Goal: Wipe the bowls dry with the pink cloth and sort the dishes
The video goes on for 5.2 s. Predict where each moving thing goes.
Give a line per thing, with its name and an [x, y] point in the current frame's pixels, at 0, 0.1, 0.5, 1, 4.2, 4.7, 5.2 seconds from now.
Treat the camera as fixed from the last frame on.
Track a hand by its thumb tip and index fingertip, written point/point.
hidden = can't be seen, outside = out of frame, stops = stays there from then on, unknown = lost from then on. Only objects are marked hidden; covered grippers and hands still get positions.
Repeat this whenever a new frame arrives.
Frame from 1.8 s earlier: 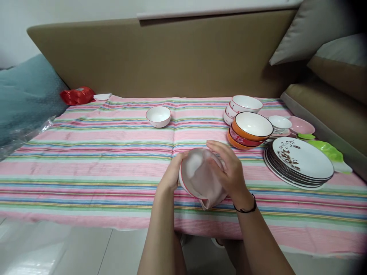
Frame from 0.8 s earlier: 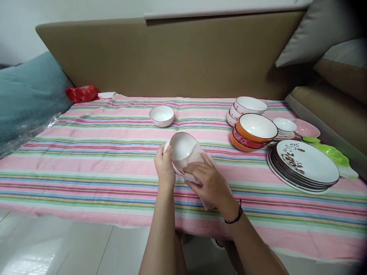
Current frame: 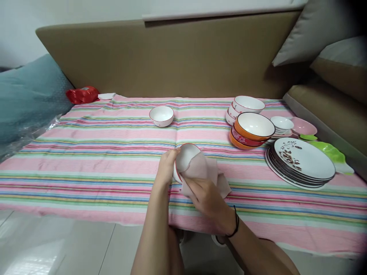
white bowl with red rim and cartoon print: [187, 161] [189, 159] [186, 165] [192, 151] [205, 154] [209, 154] [200, 153]
pink cloth: [204, 173] [204, 171] [207, 172] [199, 181] [210, 180] [216, 172] [191, 182]
left hand: [179, 148]/[183, 155] [180, 147]/[182, 156] [179, 147]/[184, 154] [170, 139]/[183, 144] [190, 145]/[194, 167] [206, 152]/[200, 145] unknown
right hand: [190, 186]/[177, 175] [189, 186]/[177, 172] [193, 181]/[187, 180] [203, 170]/[197, 174] [210, 171]/[210, 176] [228, 156]/[208, 157] [200, 179]/[188, 172]

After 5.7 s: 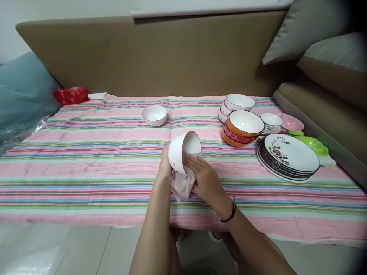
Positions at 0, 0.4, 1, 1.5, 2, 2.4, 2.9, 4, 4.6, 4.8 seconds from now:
white bowl with red rim and cartoon print: [184, 152] [181, 147] [188, 158] [185, 150] [185, 157] [185, 155] [184, 156] [199, 152] [184, 150] [180, 151]
pink cloth: [184, 182] [183, 179] [186, 184] [183, 180] [185, 183] [181, 183] [183, 184] [205, 173] [188, 178] [183, 181]
left hand: [175, 141]/[178, 147] [169, 140]/[174, 141] [179, 143]/[182, 148] [176, 142]/[179, 150] [176, 144]/[178, 151] [176, 143]/[175, 151] [178, 145]/[179, 152] [194, 156]/[187, 143] [174, 142]/[180, 150] [168, 143]/[175, 149]
right hand: [189, 176]/[181, 162] [193, 176]/[181, 164] [187, 179]/[182, 159] [195, 180]/[182, 167] [191, 177]/[183, 162] [186, 182]/[182, 183] [190, 181]/[180, 173] [211, 156]/[206, 155] [194, 171]/[187, 165] [194, 176]/[181, 170]

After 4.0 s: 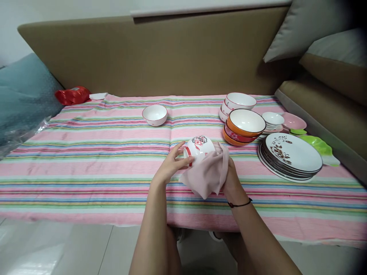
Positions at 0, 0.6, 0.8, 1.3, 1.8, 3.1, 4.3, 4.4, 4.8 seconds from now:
white bowl with red rim and cartoon print: [200, 151] [185, 150] [180, 150] [184, 154] [190, 152] [189, 156] [196, 160] [197, 160] [189, 154]
pink cloth: [205, 173] [188, 178] [183, 181] [185, 180] [183, 179] [187, 184] [186, 185] [188, 185] [191, 180]
left hand: [194, 156]/[188, 142] [174, 142]/[180, 150] [168, 143]/[175, 149] [174, 144]/[178, 148] [180, 143]/[180, 149] [182, 147]/[183, 152] unknown
right hand: [211, 155]/[206, 155] [194, 170]/[187, 165] [194, 176]/[181, 170] [194, 175]/[183, 162] [188, 176]/[178, 169] [190, 180]/[179, 166] [190, 184]/[177, 164] [187, 182]/[181, 158] [192, 176]/[185, 172]

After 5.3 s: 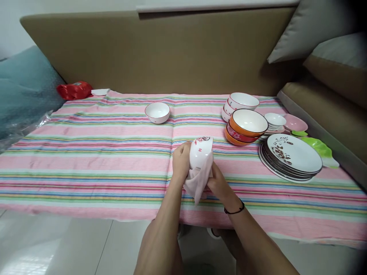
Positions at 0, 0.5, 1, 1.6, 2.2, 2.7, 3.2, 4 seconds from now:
white bowl with red rim and cartoon print: [200, 154] [189, 152] [191, 152] [197, 157] [194, 156] [190, 151] [189, 156] [199, 155]
pink cloth: [198, 178] [190, 182] [192, 180] [192, 182] [191, 182] [194, 179] [188, 183] [202, 177]
left hand: [189, 143]/[189, 153] [178, 144]/[179, 149] [183, 143]/[186, 148] [187, 144]/[190, 149] [185, 142]/[186, 148] [179, 143]/[178, 149] [179, 144]/[181, 148] [186, 144]/[190, 140]
right hand: [201, 178]/[194, 163] [192, 175]/[183, 159] [193, 178]/[182, 161] [188, 181]/[182, 159] [192, 170]/[188, 155] [192, 176]/[183, 171] [193, 174]/[186, 158] [206, 165]/[206, 162]

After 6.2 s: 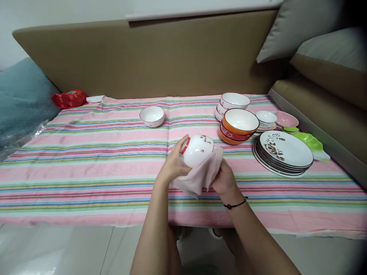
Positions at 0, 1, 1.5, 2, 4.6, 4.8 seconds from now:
white bowl with red rim and cartoon print: [198, 151] [186, 150] [195, 151] [198, 155] [194, 146] [195, 151]
pink cloth: [201, 174] [191, 173] [197, 175] [203, 177] [195, 176] [194, 183]
left hand: [195, 168]/[189, 135] [169, 140]/[186, 141] [195, 151]/[185, 135] [203, 164]/[191, 138] [185, 144]/[185, 137] [197, 152]/[190, 139]
right hand: [213, 152]/[200, 152] [193, 172]/[179, 163] unknown

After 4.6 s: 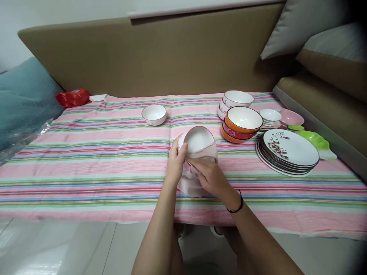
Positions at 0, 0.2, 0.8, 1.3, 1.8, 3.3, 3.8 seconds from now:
white bowl with red rim and cartoon print: [197, 144] [197, 149] [205, 151] [189, 145] [175, 141] [165, 158] [198, 181]
pink cloth: [197, 174] [196, 181] [205, 178] [212, 171] [211, 169] [241, 159] [254, 203]
left hand: [187, 142]/[187, 135] [199, 150]/[192, 137] [212, 160]/[203, 140] [170, 137]/[178, 137] [154, 142]/[166, 134] [147, 156]/[158, 150] [178, 161]/[193, 160]
right hand: [197, 171]/[182, 161] [194, 168]/[188, 154] [220, 150]/[217, 147] [238, 148]/[236, 140] [260, 145]/[265, 136] [237, 187]/[234, 176] [220, 200]/[213, 180]

